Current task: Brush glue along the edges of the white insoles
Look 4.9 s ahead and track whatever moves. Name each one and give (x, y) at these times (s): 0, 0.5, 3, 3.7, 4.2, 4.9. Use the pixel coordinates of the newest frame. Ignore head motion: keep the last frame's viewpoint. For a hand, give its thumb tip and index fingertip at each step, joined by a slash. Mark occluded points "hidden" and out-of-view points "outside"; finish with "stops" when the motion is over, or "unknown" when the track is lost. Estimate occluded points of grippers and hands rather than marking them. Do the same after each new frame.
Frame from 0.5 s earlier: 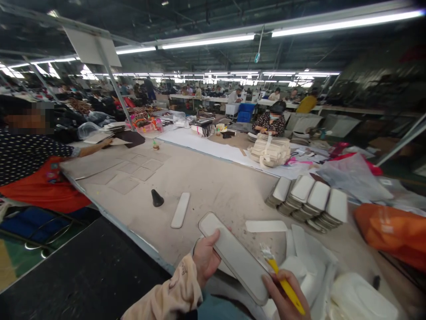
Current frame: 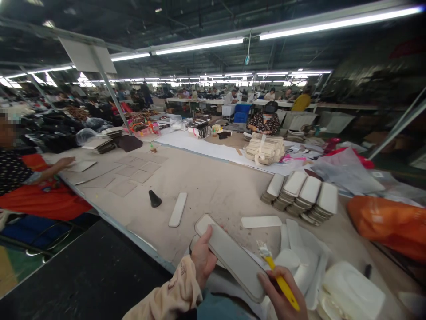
yellow-handled glue brush: (278, 276) (279, 278) hidden (215, 242) (215, 246) (222, 250)
white insole with beige rim: (232, 256) (234, 263) (180, 202) (184, 200) stops
left hand: (213, 225)/(220, 227) (223, 236)/(227, 235) (183, 203)/(179, 200) (196, 256)/(202, 234) stops

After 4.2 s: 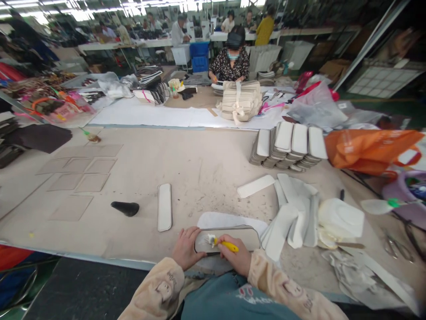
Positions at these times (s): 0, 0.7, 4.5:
yellow-handled glue brush: (224, 244) (235, 248) (370, 298)
beige insole base: (228, 240) (228, 239) (260, 259)
right hand: (220, 244)/(218, 247) (231, 249)/(228, 252) (357, 298)/(351, 286)

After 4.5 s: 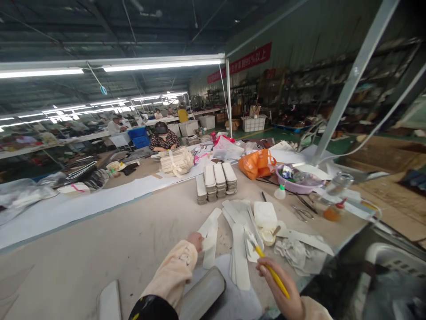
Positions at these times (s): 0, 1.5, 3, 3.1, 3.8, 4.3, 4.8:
yellow-handled glue brush: (268, 265) (215, 274) (222, 266) (222, 265) (221, 259) (209, 245) (211, 248)
white insole: hidden (190, 308) (193, 307) (193, 307) (191, 306) (164, 280) (177, 275)
right hand: (264, 272)/(259, 265) (211, 282)/(212, 279) (215, 279)/(218, 267) (216, 279)/(217, 265) (216, 279)/(216, 265) (197, 260)/(205, 250) (201, 262)/(210, 251)

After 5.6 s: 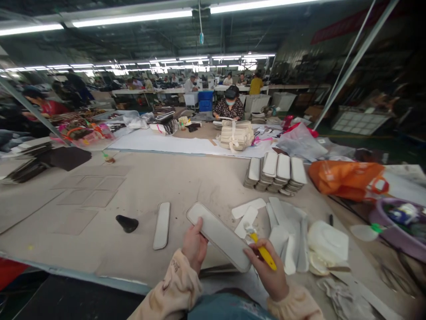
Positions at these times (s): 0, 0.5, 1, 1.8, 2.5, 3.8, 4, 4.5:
yellow-handled glue brush: (261, 248) (259, 253) (254, 251) (250, 253) (245, 251) (256, 248) (258, 257) (239, 259)
white insole: (220, 236) (219, 239) (219, 238) (218, 238) (216, 237) (164, 224) stops
left hand: (202, 219)/(204, 217) (203, 217)/(207, 216) (214, 223)/(214, 221) (212, 219)/(215, 221) (207, 217)/(210, 220) (172, 212)/(163, 209) (195, 264)/(195, 231) (201, 279)/(206, 245)
right hand: (248, 252)/(257, 250) (244, 255)/(252, 254) (241, 258)/(250, 254) (235, 260)/(245, 255) (231, 256)/(240, 254) (249, 246)/(249, 249) (250, 252)/(248, 252) (236, 258)/(232, 260)

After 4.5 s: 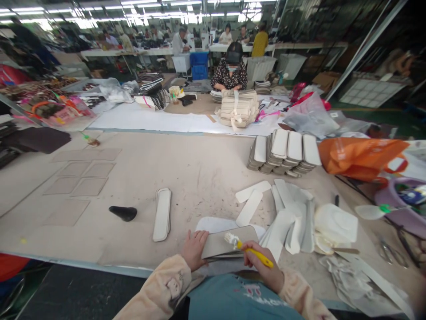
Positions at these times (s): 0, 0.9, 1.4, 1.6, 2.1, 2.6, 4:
yellow-handled glue brush: (250, 252) (236, 244) (236, 253) (221, 253) (263, 250) (257, 245) (335, 279)
beige insole base: (229, 241) (226, 242) (226, 241) (226, 241) (227, 242) (226, 243) (242, 236)
white insole: (250, 207) (250, 207) (250, 207) (250, 207) (250, 207) (250, 207) (259, 191)
left hand: (208, 266)/(210, 233) (204, 261)/(204, 235) (205, 258)/(204, 236) (207, 257)/(205, 236) (205, 258)/(204, 235) (204, 257)/(204, 236) (253, 206)/(253, 206)
right hand: (247, 252)/(242, 251) (232, 241)/(229, 249) (231, 253)/(228, 256) (216, 253)/(214, 258) (257, 249)/(253, 251) (254, 243)/(249, 245) (328, 277)/(323, 267)

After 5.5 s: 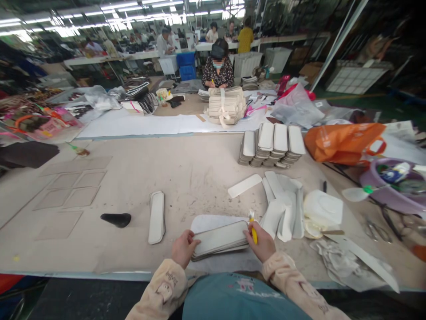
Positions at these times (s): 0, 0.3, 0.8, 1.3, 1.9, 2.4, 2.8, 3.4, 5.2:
yellow-handled glue brush: (253, 228) (253, 228) (252, 227) (253, 229) (255, 227) (255, 226) (255, 227) (254, 229) (366, 193)
white insole: (220, 238) (220, 238) (219, 238) (218, 238) (219, 238) (220, 237) (219, 238) (220, 239) (299, 260)
left hand: (196, 240)/(194, 238) (195, 239)/(192, 233) (194, 247)/(193, 236) (194, 245)/(193, 236) (193, 245)/(191, 233) (202, 253)/(205, 250) (202, 253)/(206, 251) (193, 244)/(194, 235) unknown
right hand: (247, 231)/(249, 232) (246, 231)/(249, 231) (246, 230)/(249, 231) (246, 231)/(248, 230) (246, 230)/(250, 226) (246, 231)/(249, 227) (246, 231)/(249, 227) (247, 231)/(249, 227) (338, 202)/(353, 192)

